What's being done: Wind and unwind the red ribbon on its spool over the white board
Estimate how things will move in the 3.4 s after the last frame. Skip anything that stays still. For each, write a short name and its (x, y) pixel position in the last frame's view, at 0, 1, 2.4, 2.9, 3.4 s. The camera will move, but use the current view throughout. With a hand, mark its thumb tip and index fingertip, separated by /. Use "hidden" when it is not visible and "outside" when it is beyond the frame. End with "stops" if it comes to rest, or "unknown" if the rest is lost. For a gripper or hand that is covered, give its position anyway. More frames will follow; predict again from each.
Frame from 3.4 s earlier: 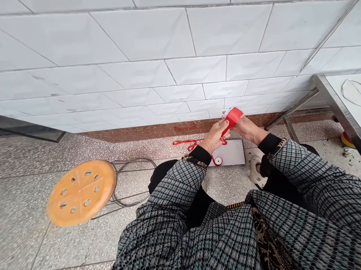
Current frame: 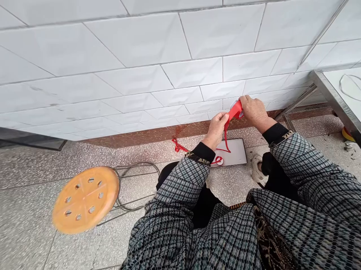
left hand: (232, 111)/(229, 117) (234, 111)/(230, 123) (227, 115)/(223, 124) (230, 114)/(227, 116) (228, 113)/(222, 118)
right hand: (244, 104)/(241, 104) (234, 110)/(235, 110) (237, 108)/(235, 104) (225, 111)/(227, 112) (228, 111)/(229, 112)

